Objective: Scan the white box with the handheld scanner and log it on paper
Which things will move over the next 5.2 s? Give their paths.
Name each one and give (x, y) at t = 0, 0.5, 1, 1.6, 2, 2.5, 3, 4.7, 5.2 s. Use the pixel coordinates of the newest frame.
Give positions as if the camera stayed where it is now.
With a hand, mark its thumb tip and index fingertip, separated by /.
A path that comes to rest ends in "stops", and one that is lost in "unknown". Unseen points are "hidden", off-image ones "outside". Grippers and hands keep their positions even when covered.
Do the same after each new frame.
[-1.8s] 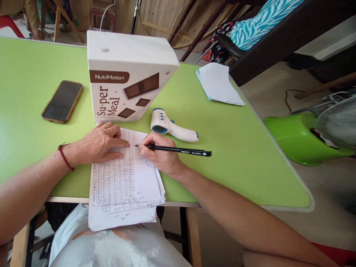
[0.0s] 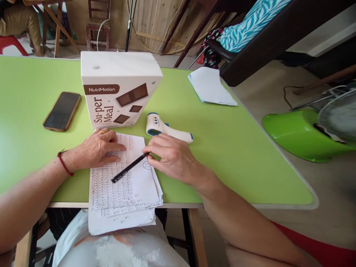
white NutriMotion box: (118, 90) (118, 90) (117, 91) (129, 92) (128, 106) (128, 106) (129, 106) (127, 121) (130, 120)
white and blue handheld scanner: (166, 130) (166, 130) (159, 128) (250, 122) (159, 161) (146, 159) (146, 160) (172, 136) (162, 140)
black pen: (131, 166) (128, 164) (127, 161) (127, 161) (127, 161) (127, 161) (127, 161) (127, 161) (140, 153)
left hand: (120, 158)/(125, 150) (119, 146)/(118, 143) (110, 123)/(99, 98) (115, 131)/(106, 108) (118, 135)/(114, 117) (118, 136)/(117, 121) (120, 136)/(119, 121) (120, 136)/(118, 107) unknown
right hand: (150, 151)/(143, 156) (146, 158)/(144, 160) (164, 140)/(162, 132) (197, 152)/(190, 122) (152, 176)/(143, 171) (134, 171)/(139, 176) (133, 172)/(139, 178) (171, 147)/(173, 137) (157, 158)/(159, 163)

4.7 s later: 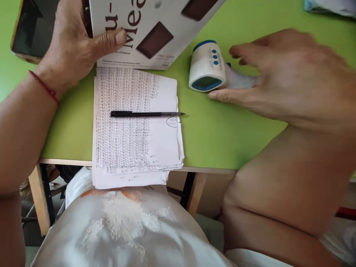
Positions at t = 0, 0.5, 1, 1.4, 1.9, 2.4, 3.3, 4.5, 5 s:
white NutriMotion box: (150, 30) (152, 32) (154, 34) (155, 22) stops
black pen: (147, 114) (184, 86) (236, 91) (239, 96) (242, 96) (246, 97) (246, 99) (254, 96) (265, 99)
right hand: (207, 94)/(215, 75) (187, 107)/(189, 113) (166, 97)/(173, 103) (163, 97)/(168, 106) (160, 99)/(166, 107) (162, 97)/(167, 106) (163, 96)/(171, 107) (165, 95)/(171, 104) (177, 89)/(179, 102)

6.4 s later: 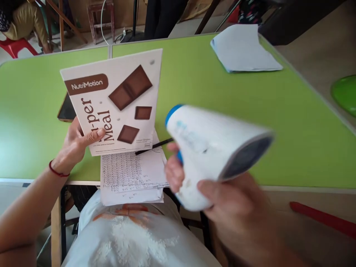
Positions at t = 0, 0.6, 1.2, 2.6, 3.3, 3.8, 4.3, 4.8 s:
white NutriMotion box: (118, 101) (123, 103) (126, 101) (130, 96) stops
white and blue handheld scanner: (209, 152) (143, 164) (144, 164) (182, 124) stops
black pen: (154, 146) (154, 146) (154, 146) (156, 150) (184, 144) stops
left hand: (107, 132)/(103, 118) (114, 135)/(104, 121) (114, 142)/(106, 120) (114, 122)/(97, 105) (131, 154)/(133, 146) stops
right hand: (189, 172)/(176, 173) (130, 181)/(129, 173) (130, 182)/(129, 175) (176, 140)/(173, 146) (149, 141)/(154, 147) stops

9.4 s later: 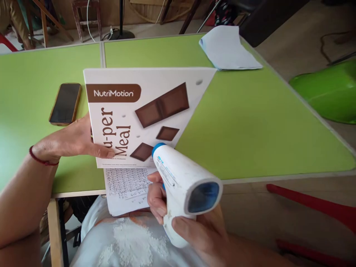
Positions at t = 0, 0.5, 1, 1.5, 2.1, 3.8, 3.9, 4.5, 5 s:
white NutriMotion box: (142, 113) (140, 116) (139, 118) (138, 118) (123, 72) (137, 79) stops
white and blue handheld scanner: (182, 189) (158, 189) (155, 190) (155, 190) (185, 111) (181, 118) stops
black pen: hidden (177, 162) (177, 162) (177, 162) (177, 162) (200, 135) (198, 130) (186, 132) (186, 133)
left hand: (130, 152)/(130, 126) (116, 149)/(126, 124) (117, 153)/(127, 125) (119, 153)/(128, 121) (114, 120)/(98, 93) (120, 134)/(108, 111) unknown
right hand: (168, 221)/(152, 192) (147, 214)/(143, 203) (141, 213)/(142, 209) (140, 209)/(134, 195) (182, 122)/(184, 105) (168, 133)/(159, 135) (158, 135)/(156, 133) (150, 133)/(156, 137) (151, 135)/(156, 139)

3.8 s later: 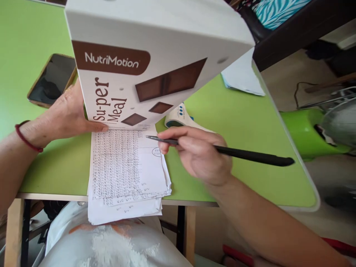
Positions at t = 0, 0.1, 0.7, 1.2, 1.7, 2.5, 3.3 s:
black pen: (221, 150) (215, 142) (197, 142) (196, 143) (197, 143) (199, 142) (200, 140)
right hand: (171, 138)/(159, 139) (157, 139)/(156, 137) (149, 135)/(154, 141) (149, 138)/(154, 143) (150, 136)/(155, 142) (151, 137)/(156, 140) (153, 136)/(158, 140)

